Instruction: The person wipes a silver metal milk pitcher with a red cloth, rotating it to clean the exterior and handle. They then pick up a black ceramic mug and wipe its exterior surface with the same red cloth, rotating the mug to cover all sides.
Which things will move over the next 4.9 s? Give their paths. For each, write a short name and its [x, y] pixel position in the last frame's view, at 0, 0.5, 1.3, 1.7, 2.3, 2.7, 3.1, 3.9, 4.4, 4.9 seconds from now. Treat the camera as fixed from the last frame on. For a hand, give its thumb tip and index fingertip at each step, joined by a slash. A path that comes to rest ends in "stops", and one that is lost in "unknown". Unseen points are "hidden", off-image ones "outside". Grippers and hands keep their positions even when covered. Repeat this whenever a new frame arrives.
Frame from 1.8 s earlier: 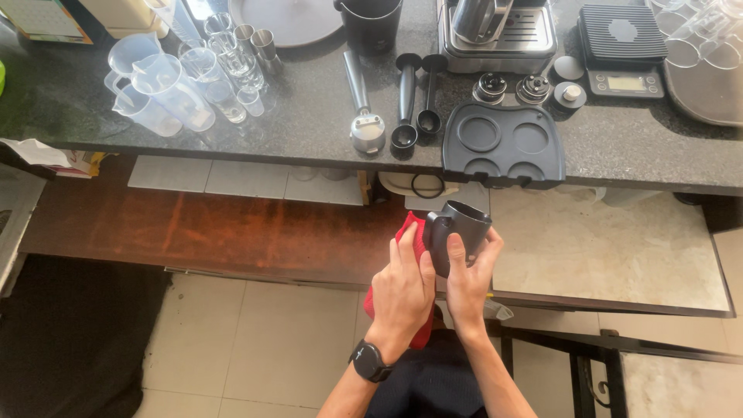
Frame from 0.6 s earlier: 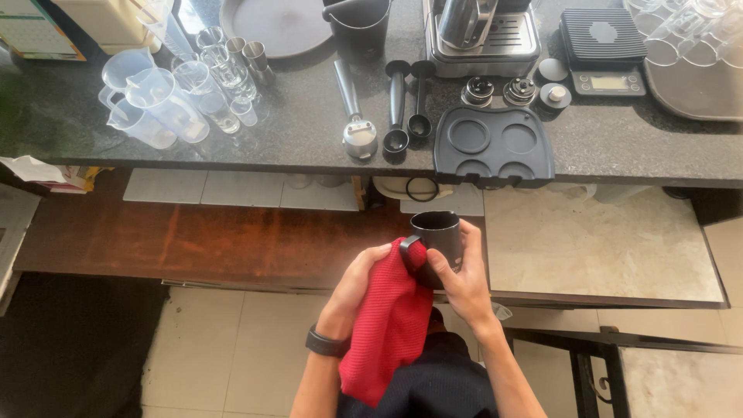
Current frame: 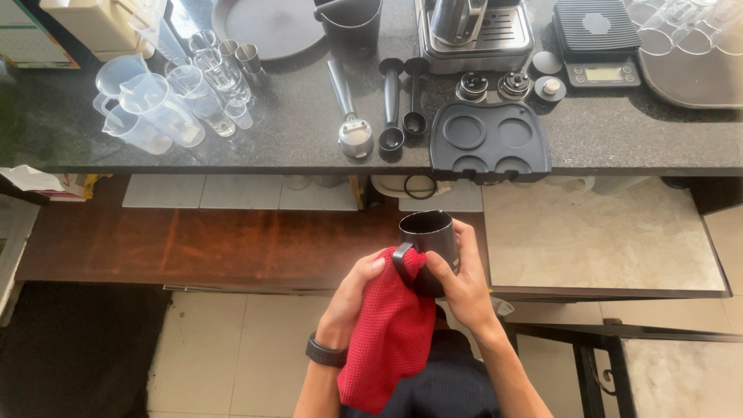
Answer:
black metal milk pitcher with handle: [428, 248] [433, 250] [437, 248] [450, 236] [459, 219] [471, 219] [471, 221] [489, 201] [495, 191] [497, 191]
red cloth: [388, 325] [392, 319] [397, 321] [418, 313] [437, 297] [453, 261] [434, 229] [476, 264] [453, 198] [461, 196]
left hand: [382, 259]/[411, 253] [407, 270]/[426, 260] [385, 243]/[409, 247] [402, 239]/[429, 236] [442, 240]/[451, 229] [455, 242]/[456, 219] [447, 232]/[456, 214] [483, 228]/[491, 209] [479, 206]/[505, 175] [491, 211]/[513, 180]
right hand: [427, 254]/[438, 222] [443, 241]/[437, 226] [437, 248]/[445, 224] [452, 237]/[458, 211] [469, 208]/[457, 199] [480, 201]/[465, 197] [481, 207]/[469, 201] [499, 185]/[485, 181] [508, 175]/[491, 172] [511, 172]/[494, 171]

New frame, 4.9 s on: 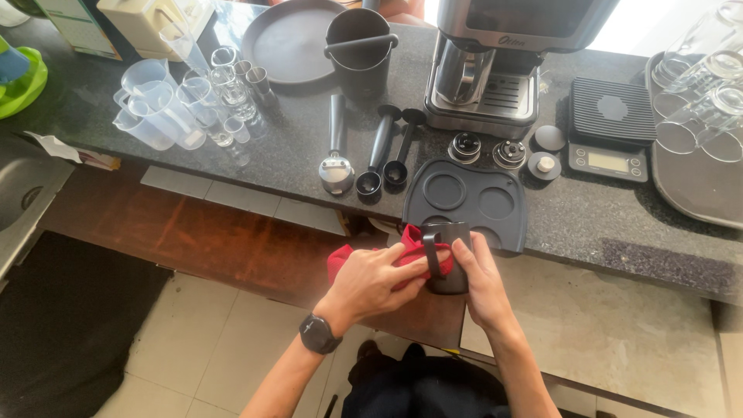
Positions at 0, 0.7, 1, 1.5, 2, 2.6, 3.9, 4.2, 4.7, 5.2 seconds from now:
black metal milk pitcher with handle: [446, 258] [459, 264] [465, 276] [459, 287] [462, 290] [458, 290] [432, 303] [412, 305] [384, 312] [395, 276]
red cloth: [392, 258] [405, 353] [397, 363] [391, 378] [406, 382] [413, 324] [394, 323] [381, 329] [347, 315] [345, 332]
left hand: [421, 279]/[443, 255] [410, 287]/[440, 283] [402, 283]/[433, 288] [407, 299]/[435, 310] [427, 327]/[445, 320] [429, 323]/[438, 286] [397, 324]/[396, 281] [372, 304]/[374, 267] [339, 278]/[355, 251] [345, 298]/[351, 264]
right hand: [461, 243]/[450, 236] [465, 266]/[471, 235] [463, 291]/[481, 242] [455, 311]/[473, 255] [470, 294]/[470, 262] [483, 277]/[458, 267] [448, 292]/[437, 281] [427, 296]/[419, 279] [381, 311]/[397, 282] [397, 273]/[412, 257]

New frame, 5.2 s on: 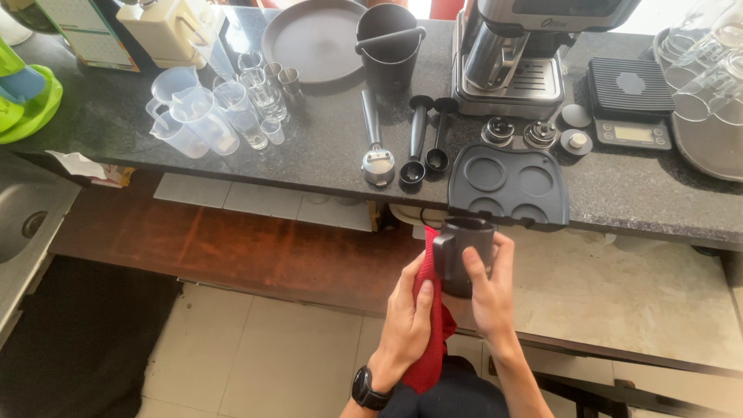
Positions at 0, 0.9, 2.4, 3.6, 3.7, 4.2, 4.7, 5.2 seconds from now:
black metal milk pitcher with handle: [466, 255] [439, 267] [454, 290] [437, 271] [437, 282] [465, 273] [482, 274] [535, 259]
red cloth: [432, 313] [389, 290] [380, 268] [398, 306] [394, 310] [427, 316] [440, 317] [489, 289]
left hand: [428, 280]/[426, 247] [394, 248]/[410, 229] [405, 292]/[426, 268] [401, 262]/[414, 246] [397, 262]/[416, 249] [418, 270]/[427, 247] [432, 272]/[442, 251] [501, 286]/[501, 246]
right hand: [471, 251]/[477, 235] [428, 292]/[453, 232] [472, 295]/[446, 266] [441, 285]/[442, 249] [436, 301]/[440, 261] [451, 293]/[471, 262] [461, 292]/[489, 269] [519, 271]/[534, 250]

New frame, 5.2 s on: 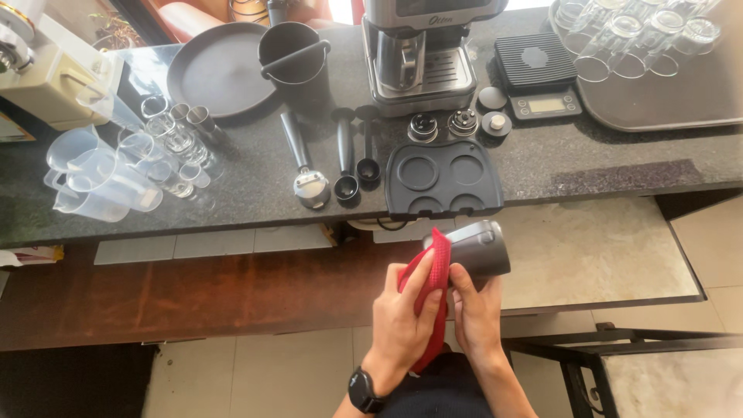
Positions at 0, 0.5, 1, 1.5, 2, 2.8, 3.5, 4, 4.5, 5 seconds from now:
black metal milk pitcher with handle: [471, 252] [495, 227] [500, 214] [504, 203] [509, 189] [492, 188] [478, 210] [465, 222] [465, 243] [467, 259]
red cloth: [428, 296] [459, 258] [465, 239] [442, 205] [462, 236] [437, 233] [420, 270] [433, 280] [390, 240] [404, 314]
left hand: [440, 290]/[432, 252] [480, 269]/[479, 230] [478, 231]/[471, 196] [471, 205]/[469, 173] [479, 201]/[470, 178] [461, 203]/[461, 180] [416, 198]/[440, 213] [402, 220]/[428, 202] [416, 239]/[420, 213] [422, 278]/[426, 251]
right hand: [457, 269]/[471, 242] [509, 226]/[499, 209] [493, 226]/[508, 203] [486, 220]/[527, 192] [490, 215]/[536, 174] [478, 214]/[518, 166] [461, 234]/[505, 193] [446, 245]/[491, 210] [443, 266]/[493, 233] [447, 281]/[495, 249]

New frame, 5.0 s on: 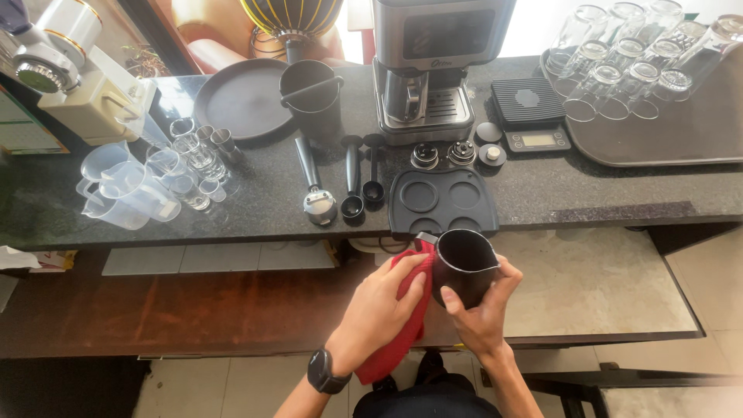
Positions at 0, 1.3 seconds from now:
black metal milk pitcher with handle: [464, 267] [447, 277]
red cloth: [404, 313] [405, 339]
left hand: [422, 279]/[426, 255] [421, 338]/[423, 301]
right hand: [445, 287]/[490, 258] [447, 288]/[462, 276]

